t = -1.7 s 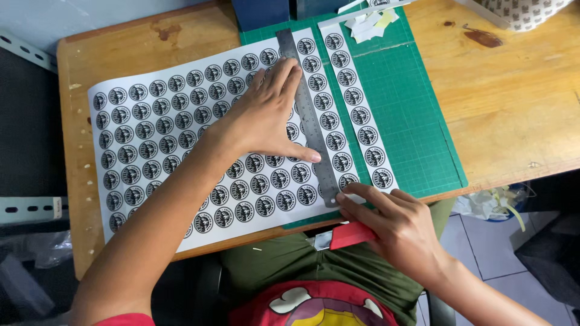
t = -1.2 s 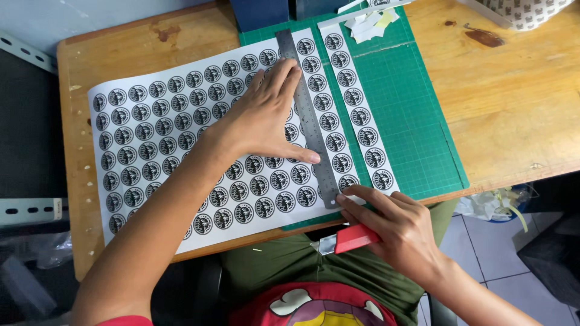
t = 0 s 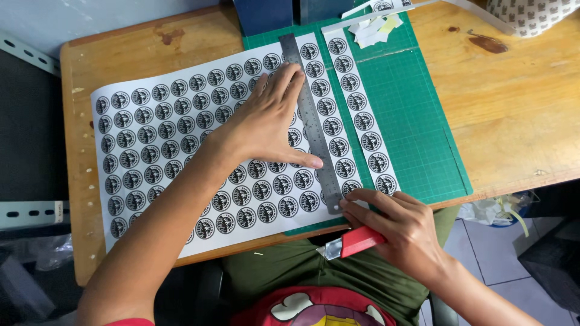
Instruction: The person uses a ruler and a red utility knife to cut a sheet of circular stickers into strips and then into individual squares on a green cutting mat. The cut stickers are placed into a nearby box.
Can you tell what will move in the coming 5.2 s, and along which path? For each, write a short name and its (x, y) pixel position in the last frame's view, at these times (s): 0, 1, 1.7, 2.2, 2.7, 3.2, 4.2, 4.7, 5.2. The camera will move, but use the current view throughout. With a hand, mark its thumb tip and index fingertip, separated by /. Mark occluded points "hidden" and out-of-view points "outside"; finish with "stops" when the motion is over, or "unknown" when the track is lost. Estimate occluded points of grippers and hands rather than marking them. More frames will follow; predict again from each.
red utility knife: (362, 240) (362, 237) (396, 147) (351, 163) (348, 72) (314, 49) (312, 56) (315, 68) (318, 83)
left hand: (319, 171)/(302, 68) (321, 167)/(303, 67) (325, 168)/(303, 69) (326, 171)/(303, 69) (329, 160)/(304, 71) stops
right hand: (348, 218)/(340, 204) (351, 214)/(340, 204) (382, 153)/(380, 137) (337, 187)/(340, 139) (349, 89)/(344, 64) (324, 62)/(308, 43) (324, 64)/(312, 60) (327, 77)/(311, 67) (332, 93)/(309, 73)

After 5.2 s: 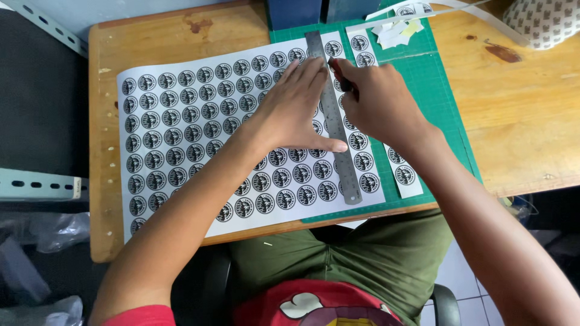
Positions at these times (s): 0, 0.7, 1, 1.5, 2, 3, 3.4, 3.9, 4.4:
red utility knife: (343, 80) (358, 126) (361, 139) (368, 166) (372, 183) (393, 212) (375, 193) (376, 201) (370, 197)
left hand: (345, 152)/(328, 68) (350, 153)/(325, 78) (351, 154)/(326, 82) (347, 154)/(327, 75) (351, 164)/(329, 65) (348, 164)/(328, 69) (348, 164)/(330, 68) (350, 164)/(330, 68) (350, 162)/(324, 74)
right hand: (356, 90)/(335, 70) (366, 138)/(346, 106) (372, 152)/(351, 119) (382, 181)/(358, 140) (386, 201)/(362, 158) (402, 226)/(381, 178) (383, 208)/(365, 164) (384, 219)/(369, 172) (379, 217)/(365, 171)

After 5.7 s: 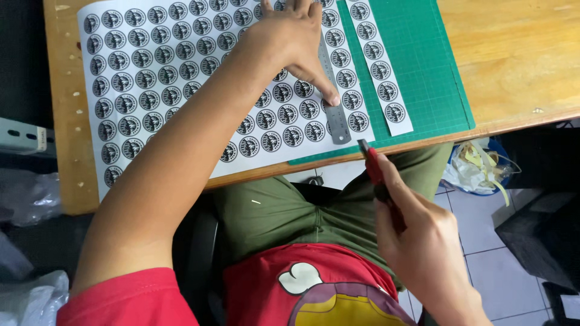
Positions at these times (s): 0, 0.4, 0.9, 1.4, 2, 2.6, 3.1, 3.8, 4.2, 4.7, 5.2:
steel ruler: (325, 60) (325, 62) (326, 63) (302, 66) (290, 31) (288, 44) stops
red utility knife: (382, 186) (374, 175) (369, 175) (432, 143) (419, 65) (371, 55) (376, 49) (373, 46) stops
sheet of round stickers: (220, 81) (220, 81) (220, 81) (220, 81) (228, 65) (230, 63) (233, 68) (228, 61) (232, 58) (241, 43) (231, 52)
straight-edged sticker strip: (371, 42) (371, 42) (371, 42) (371, 42) (371, 42) (364, 36) (358, 19) stops
left hand: (336, 107)/(314, 4) (337, 105)/outside (338, 105)/outside (310, 110)/outside (358, 172)/(362, 87) (371, 158)/(368, 101) (366, 171)/(362, 111) (348, 149)/(344, 114) (357, 157)/(350, 108) (327, 109)/(325, 107) (346, 129)/(337, 118)
right hand: (384, 206)/(380, 156) (379, 194)/(371, 146) (377, 198)/(370, 149) (423, 159)/(441, 112) (429, 91)/(429, 43) (383, 71)/(375, 40) (381, 84)/(374, 62) (357, 138)/(360, 121) (357, 125)/(357, 114) (361, 76)/(340, 79) (361, 121)/(350, 108)

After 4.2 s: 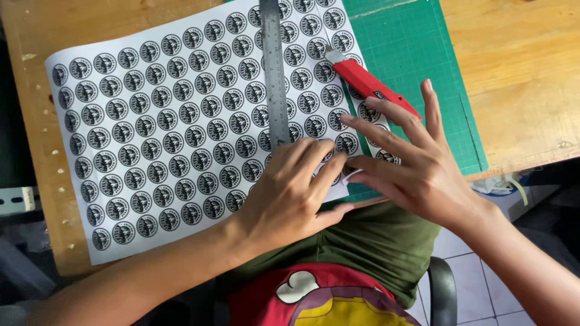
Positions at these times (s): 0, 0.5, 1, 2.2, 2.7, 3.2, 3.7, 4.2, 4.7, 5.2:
steel ruler: (275, 77) (275, 77) (275, 77) (275, 77) (275, 77) (275, 77) (267, 105) stops
sheet of round stickers: (202, 122) (203, 118) (199, 118) (195, 123) (187, 122) (181, 128) (186, 142) (179, 139) (183, 138) (191, 134)
sticker strip with one ragged edge: hidden hidden hidden (323, 91) (325, 93) (328, 94) (315, 86) (328, 79) (329, 71) (326, 86)
left hand: (353, 206)/(342, 158) (315, 164)/(312, 164) (339, 182)/(327, 173) (332, 174)/(314, 192) (333, 178)/(319, 188) (348, 204)/(337, 184) (295, 81)/(270, 27) (314, 97)/(278, 30) (316, 101)/(279, 30) (308, 98)/(282, 31)
right hand: (350, 177)/(350, 162) (349, 142)/(327, 135) (355, 168)/(341, 159) (360, 183)/(342, 176) (368, 162)/(347, 152) (355, 113)/(341, 99) (316, 82)/(314, 37) (325, 76)/(311, 6) (316, 39)/outside (320, 56)/(318, 1)

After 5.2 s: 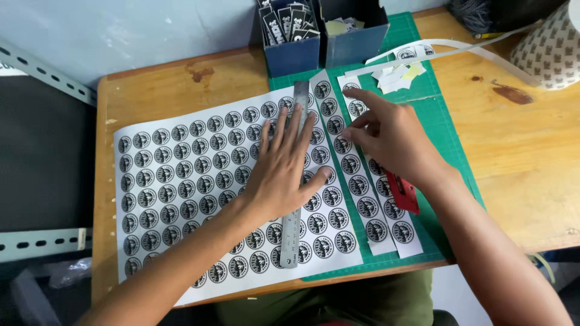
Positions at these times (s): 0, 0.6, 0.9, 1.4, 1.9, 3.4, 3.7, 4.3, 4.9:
steel ruler: (295, 174) (291, 176) (272, 176) (232, 174) (238, 173) (254, 171) (254, 171) (253, 181) (255, 174)
red utility knife: (400, 185) (400, 185) (396, 159) (379, 133) (388, 116) (377, 125) (377, 124) (365, 133) (338, 158)
sheet of round stickers: (231, 197) (228, 195) (220, 195) (183, 193) (181, 187) stops
sticker strip with one ragged edge: (348, 158) (346, 161) (346, 161) (346, 161) (346, 161) (343, 162) (339, 168) (314, 157) (312, 156)
straight-edged sticker strip: (376, 163) (376, 163) (376, 163) (376, 163) (376, 163) (376, 152) (375, 150) (351, 132) (351, 132)
left hand: (332, 168)/(313, 113) (332, 172)/(317, 116) (311, 173)/(292, 111) (270, 161)/(256, 109) (247, 136)/(244, 98) (332, 161)/(341, 143) (329, 171)/(330, 149) (296, 141)/(297, 137) (277, 118)/(245, 116)
right hand: (344, 134)/(344, 93) (360, 149)/(384, 110) (364, 137)/(381, 104) (362, 132)/(369, 120) (372, 117)/(383, 112) (367, 137)/(375, 118) (368, 138)/(375, 119) (352, 141)/(375, 142) (327, 166)/(325, 154)

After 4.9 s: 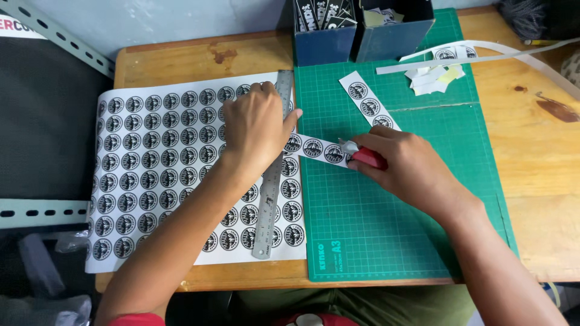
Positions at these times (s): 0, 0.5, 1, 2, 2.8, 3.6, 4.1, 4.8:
steel ruler: (273, 165) (270, 165) (262, 135) (425, 123) (364, 194) (367, 187) (369, 181) (367, 174)
red utility knife: (368, 158) (363, 161) (357, 163) (461, 125) (379, 159) (403, 159) (416, 161) (413, 168)
sticker strip with one ragged edge: (334, 154) (330, 159) (330, 158) (347, 165) (298, 178) (293, 180) stops
left hand: (302, 110)/(270, 104) (288, 110)/(270, 111) (255, 77)/(251, 84) (360, 167)/(377, 157) (349, 204)/(336, 172) (374, 200)/(364, 167) (375, 203)/(368, 159) (377, 194)/(365, 152)
right hand: (350, 165)/(350, 153) (346, 168)/(345, 156) (341, 168)/(338, 151) (429, 96)/(416, 100) (355, 169)/(386, 167) (387, 168)/(395, 154) (407, 171)/(396, 139) (400, 178)/(403, 141)

